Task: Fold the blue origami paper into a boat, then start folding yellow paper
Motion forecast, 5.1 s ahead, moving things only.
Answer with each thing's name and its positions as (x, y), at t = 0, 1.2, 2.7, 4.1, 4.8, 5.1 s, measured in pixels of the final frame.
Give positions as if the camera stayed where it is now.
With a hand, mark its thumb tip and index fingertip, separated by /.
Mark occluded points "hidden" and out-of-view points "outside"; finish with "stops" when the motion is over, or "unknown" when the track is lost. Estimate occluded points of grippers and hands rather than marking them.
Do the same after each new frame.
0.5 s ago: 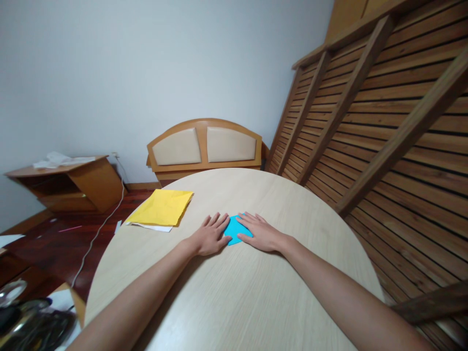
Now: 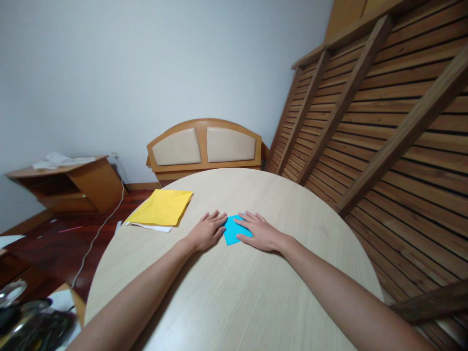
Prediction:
left hand: (225, 229)/(230, 218) (232, 245)/(236, 228) (231, 247)/(232, 224) (230, 241)/(234, 230) (230, 239)/(234, 230) (228, 243)/(234, 231)
right hand: (236, 237)/(234, 220) (237, 241)/(230, 223) (245, 239)/(239, 225) (247, 237)/(242, 227) (248, 235)/(242, 222) (247, 227)/(243, 217)

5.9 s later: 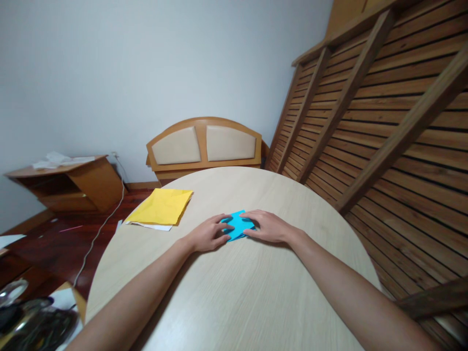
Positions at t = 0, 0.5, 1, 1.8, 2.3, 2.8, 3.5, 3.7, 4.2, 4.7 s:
blue origami paper: (238, 225) (236, 225) (235, 225) (237, 235) (238, 234) (239, 234) (241, 225) (239, 223) (233, 216) (235, 221)
left hand: (229, 238)/(235, 231) (229, 240)/(234, 222) (229, 240)/(232, 213) (226, 229)/(228, 214) (227, 229)/(229, 215) (229, 227)/(229, 222) (229, 222)/(231, 213) (227, 219)/(229, 214) (224, 209)/(221, 209) (227, 213)/(229, 206)
right hand: (244, 233)/(238, 218) (245, 227)/(241, 225) (244, 228)/(243, 231) (242, 228)/(242, 230) (241, 225)/(239, 217) (242, 217)/(242, 217) (248, 203)/(251, 202) (248, 202)/(249, 198) (240, 221)/(236, 206) (248, 205)/(244, 199)

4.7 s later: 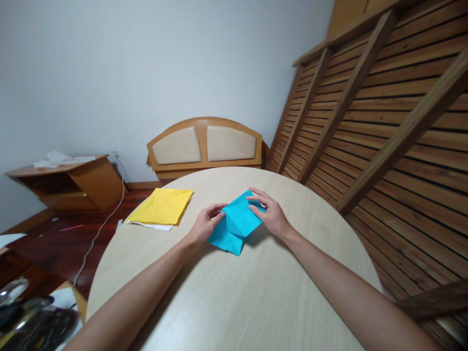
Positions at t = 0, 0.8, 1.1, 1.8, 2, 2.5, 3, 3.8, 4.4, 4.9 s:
blue origami paper: (236, 221) (235, 229) (233, 231) (236, 240) (236, 239) (228, 215) (236, 211) (242, 214) (236, 217) (232, 226)
left hand: (229, 213)/(230, 206) (229, 213)/(229, 206) (228, 215)/(230, 211) (234, 220)/(233, 223) (234, 219)/(231, 222) (219, 203)/(217, 205) (223, 205)/(223, 203) (223, 210)/(227, 210) stops
right hand: (249, 206)/(245, 199) (247, 211)/(252, 189) (247, 215)/(246, 204) (248, 213)/(248, 207) (248, 208)/(249, 197) (235, 224)/(241, 199) (247, 207)/(246, 203) (248, 208)/(248, 204) (249, 207)/(250, 209) (244, 216)/(243, 216)

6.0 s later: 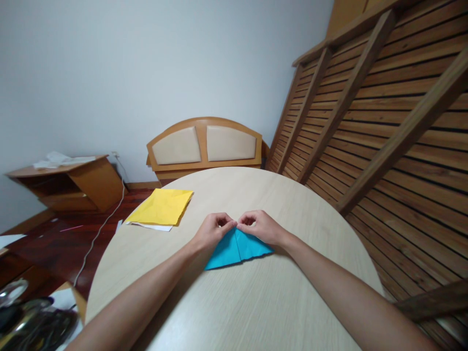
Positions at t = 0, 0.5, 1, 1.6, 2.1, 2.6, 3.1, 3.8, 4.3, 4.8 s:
blue origami paper: (238, 248) (223, 229) (237, 245) (225, 232) (228, 236) (227, 239) (234, 230) (235, 228) (232, 226) (232, 225)
left hand: (238, 222)/(235, 229) (221, 208)/(220, 212) (236, 220)/(233, 226) (222, 211)/(220, 218) (224, 218)/(222, 224) (225, 219)/(225, 218) (231, 229)/(237, 221) (233, 235)/(237, 221) (231, 236)/(236, 221) (230, 231)/(239, 224)
right hand: (236, 226)/(237, 229) (240, 227)/(245, 230) (236, 224)/(237, 230) (241, 219)/(253, 229) (248, 222)/(261, 228) (236, 237)/(232, 233) (240, 227)/(233, 224) (239, 234)/(233, 226) (237, 233)/(231, 226) (236, 231)/(230, 225)

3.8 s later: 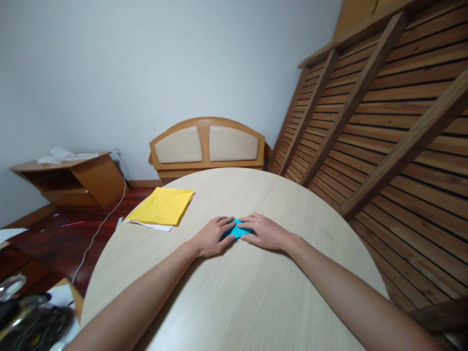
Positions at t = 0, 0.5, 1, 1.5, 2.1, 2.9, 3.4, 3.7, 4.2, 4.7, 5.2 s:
blue origami paper: (238, 231) (235, 229) (235, 228) (234, 227) (238, 210) stops
left hand: (236, 238)/(240, 224) (233, 240)/(239, 224) (233, 235)/(242, 227) (236, 230)/(239, 223) (221, 211)/(226, 208) (227, 217)/(231, 215) (226, 217)/(228, 215) (224, 217)/(225, 215) (226, 220)/(229, 215) stops
right hand: (242, 237)/(235, 229) (240, 236)/(233, 229) (239, 234)/(233, 228) (240, 227)/(238, 229) (247, 211)/(243, 211) (250, 207)/(247, 208) (250, 209)/(251, 208) (247, 211)/(246, 211) (247, 208)/(245, 209) (248, 205)/(244, 211) (248, 206)/(243, 205)

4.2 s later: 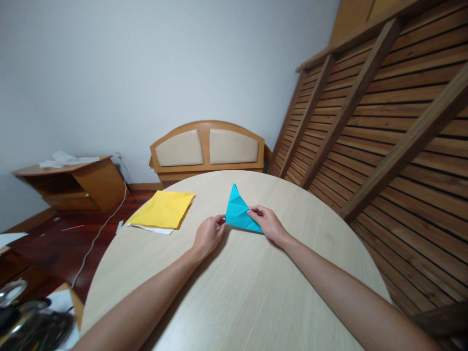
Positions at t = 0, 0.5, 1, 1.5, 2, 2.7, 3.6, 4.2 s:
blue origami paper: (238, 213) (240, 213) (241, 214) (243, 217) (243, 216) (247, 217) (248, 227) (248, 227)
left hand: (226, 224)/(229, 218) (227, 225)/(230, 220) (226, 223)/(229, 220) (227, 217)/(231, 225) (230, 217)/(233, 230) (232, 219)/(234, 230) (233, 217)/(233, 225) (232, 216)/(231, 224)
right hand: (247, 211)/(245, 212) (248, 208)/(244, 214) (248, 209)/(243, 208) (248, 214)/(243, 211) (249, 213)/(251, 210) (252, 212)/(248, 208) (255, 212)/(250, 210) (253, 212)/(249, 204)

